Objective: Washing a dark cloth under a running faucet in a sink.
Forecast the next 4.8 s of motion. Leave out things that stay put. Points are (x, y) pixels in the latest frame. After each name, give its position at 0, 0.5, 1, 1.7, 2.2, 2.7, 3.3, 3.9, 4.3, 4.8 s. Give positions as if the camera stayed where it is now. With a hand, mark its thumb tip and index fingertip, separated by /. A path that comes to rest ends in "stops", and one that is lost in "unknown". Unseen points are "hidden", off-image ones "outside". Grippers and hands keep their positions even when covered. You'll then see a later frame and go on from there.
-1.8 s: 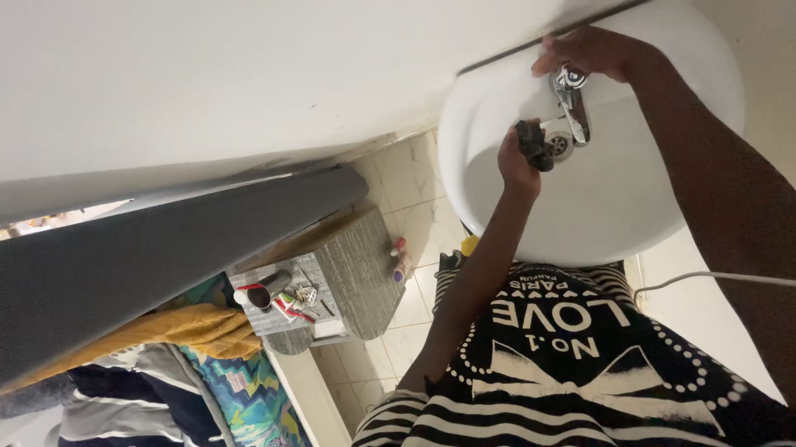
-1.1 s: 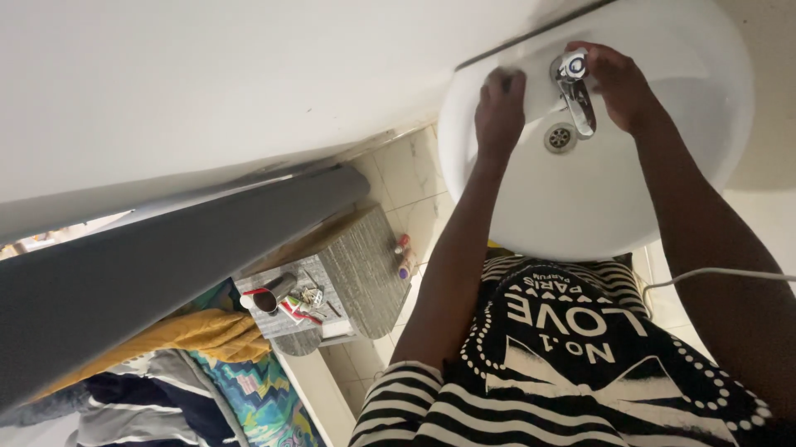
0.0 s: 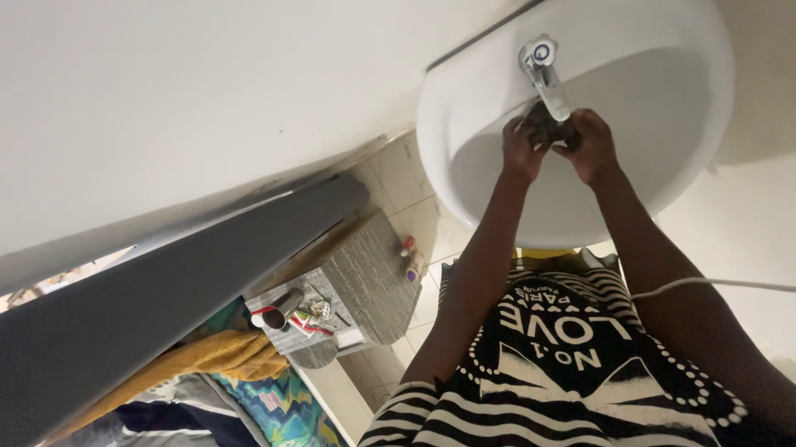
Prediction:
dark cloth: (549, 127) (553, 132) (545, 144) (547, 139) (530, 149) (464, 83) (451, 91) (436, 131) (379, 102) (402, 98)
left hand: (531, 120)/(532, 110) (539, 116)/(555, 107) (537, 130)/(540, 135) (551, 146)/(535, 122) (514, 179)/(492, 159) (446, 172)/(438, 157) (446, 168)/(446, 156) (450, 166)/(451, 156) (422, 160)/(387, 149) (425, 161)/(393, 147)
right hand: (576, 113)/(573, 116) (530, 134)/(563, 117) (543, 136)/(556, 134) (545, 122)/(543, 110) (518, 150)/(535, 132) (464, 95)/(458, 85) (459, 102)/(450, 103) (446, 122)/(436, 123) (384, 120)/(375, 106) (407, 123)/(396, 116)

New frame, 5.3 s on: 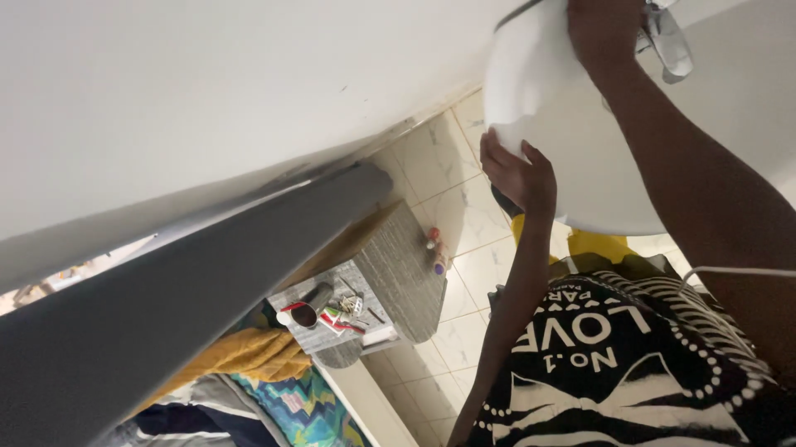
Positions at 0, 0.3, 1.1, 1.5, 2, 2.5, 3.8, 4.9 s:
dark cloth: (497, 64) (499, 61) (545, 185) (637, 101) (628, 95) (545, 188) (608, 227) (653, 96)
left hand: (523, 145)/(488, 130) (520, 141)/(486, 128) (533, 189)/(495, 163) (533, 202)/(495, 176) (532, 202)/(498, 176) (515, 204)/(490, 179) (523, 204)/(474, 193) (514, 197)/(464, 188)
right hand: (546, 20)/(545, 17) (503, 65)/(503, 63) (537, 184)/(526, 176) (655, 85)/(645, 95) (651, 65)/(640, 75) (541, 197)/(534, 175) (602, 236)/(600, 227) (647, 113)/(640, 92)

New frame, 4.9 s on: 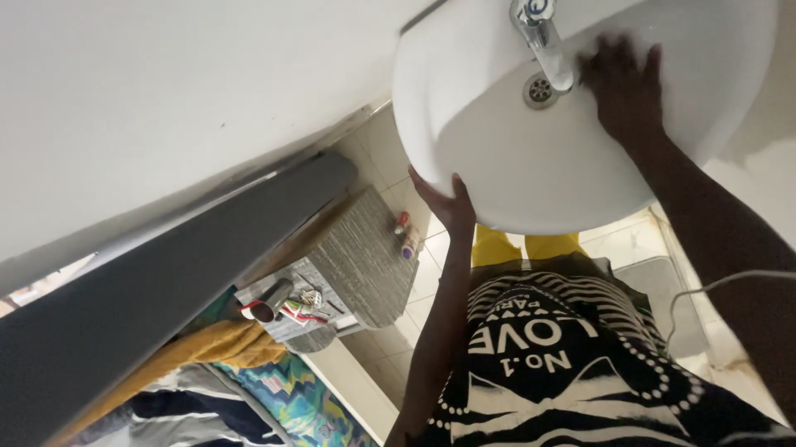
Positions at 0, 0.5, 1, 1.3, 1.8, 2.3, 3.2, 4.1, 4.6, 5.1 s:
dark cloth: (599, 60) (531, 113) (470, 137) (584, 92) hidden hidden (533, 94) (451, 142) (563, 127) (432, 170)
left hand: (458, 176)/(409, 168) (459, 171)/(409, 164) (455, 173)/(407, 163) (454, 173)/(407, 165) (603, 63)/(515, 47) (585, 72)/(534, 33) (479, 147)/(472, 134) (408, 188)/(406, 166) (411, 195)/(408, 170) (402, 210)/(411, 182)
right hand: (593, 78)/(587, 56) (536, 121)/(521, 114) (478, 155)/(461, 140) (570, 117)/(556, 107) (544, 126)/(542, 103) (537, 129)/(550, 97) (555, 62)/(538, 66) (455, 158)/(450, 134) (555, 130)/(567, 119) (433, 188)/(417, 174)

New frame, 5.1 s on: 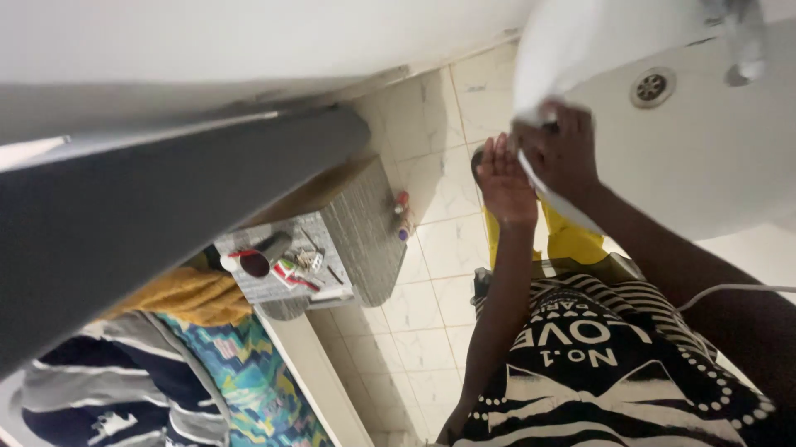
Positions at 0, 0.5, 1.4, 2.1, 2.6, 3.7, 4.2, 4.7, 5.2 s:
dark cloth: (537, 128) (539, 191) (537, 9) (457, 159) (616, 239) (742, 116) outside outside (755, 35)
left hand: (477, 168)/(492, 141) (501, 185)/(514, 163) outside (461, 140)/(472, 128) (622, 231)/(617, 239) (585, 103)/(573, 91) (587, 101)/(577, 92) (586, 99)/(576, 86) (550, 111)/(562, 103)
right hand: (529, 148)/(519, 128) (552, 201)/(535, 186) (564, 203)/(570, 161) (559, 205)/(566, 179) (640, 204)/(648, 183) (739, 100)/outside outside outside (758, 48)/(767, 48)

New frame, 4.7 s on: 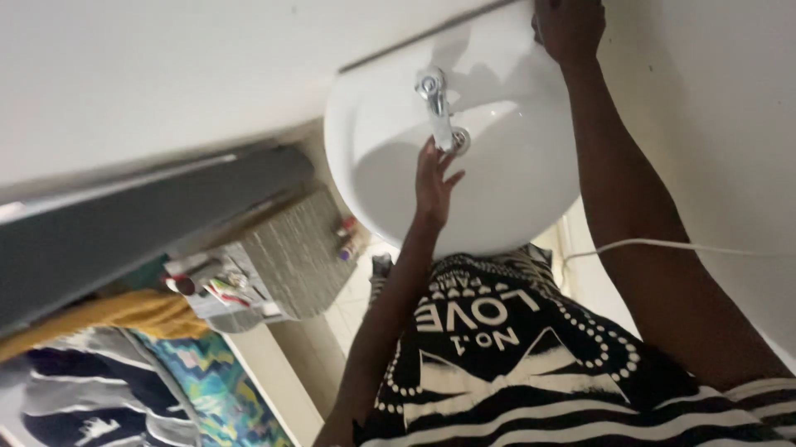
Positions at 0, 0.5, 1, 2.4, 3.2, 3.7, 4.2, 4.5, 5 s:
dark cloth: (542, 21) (569, 84) (485, 147) (472, 175) (502, 158) (485, 155) (484, 174) (484, 164) (470, 173)
left hand: (431, 156)/(435, 140) (431, 159)/(446, 149) (487, 115)/(498, 118) (481, 150)/(487, 151) (482, 165)/(492, 155) (484, 154)/(494, 151) (470, 160)/(483, 152) (471, 148)/(490, 150) (483, 152)/(491, 152)
right hand: outside/(548, 13) (574, 94)/(582, 93) (473, 150)/(475, 137) (459, 170)/(469, 167) (498, 155)/(500, 144) (449, 187)/(461, 179) (502, 150)/(520, 146) (481, 165)/(488, 157) (457, 167)/(466, 165)

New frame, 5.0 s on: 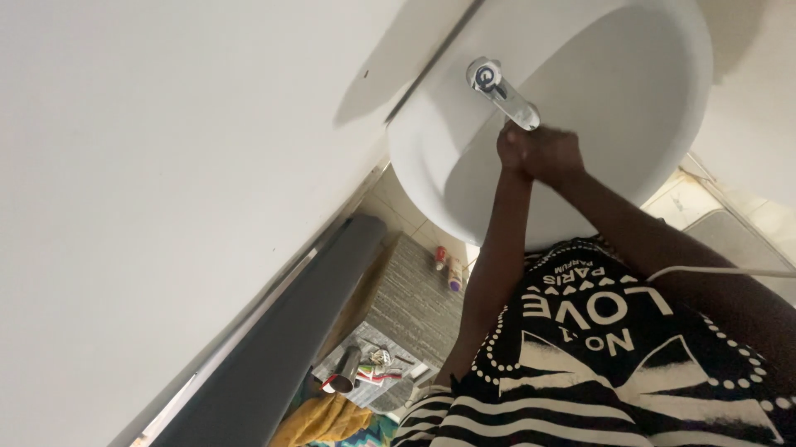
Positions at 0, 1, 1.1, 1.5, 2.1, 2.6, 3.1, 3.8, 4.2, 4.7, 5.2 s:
dark cloth: (527, 144) (545, 122) (544, 122) (543, 115) (537, 119) (583, 44) (481, 158) (560, 114) (469, 159) (621, 80) (460, 210)
chrome faucet knob: (485, 76) (485, 76) (485, 76) (509, 56) (515, 62) (522, 60) (519, 60) (500, 70) (497, 73) (486, 76) (481, 91)
left hand: (531, 117)/(539, 113) (510, 131)/(498, 120) (525, 98)/(488, 74) (517, 52)/(502, 35) (509, 84)/(507, 40) (512, 82)/(512, 41) (510, 80)/(507, 39) (491, 86)/(487, 47) (486, 88)/(484, 50) (483, 85)/(477, 49) (475, 88)/(471, 71)
right hand: (512, 144)/(521, 138) (564, 97)/(542, 95) (563, 93)/(540, 94) (558, 86)/(538, 95) (554, 88)/(532, 98) (601, 65)/(594, 50) (487, 194)/(478, 173) (544, 150)/(554, 113) (482, 173)/(465, 164) (633, 104)/(630, 84) (453, 228)/(443, 201)

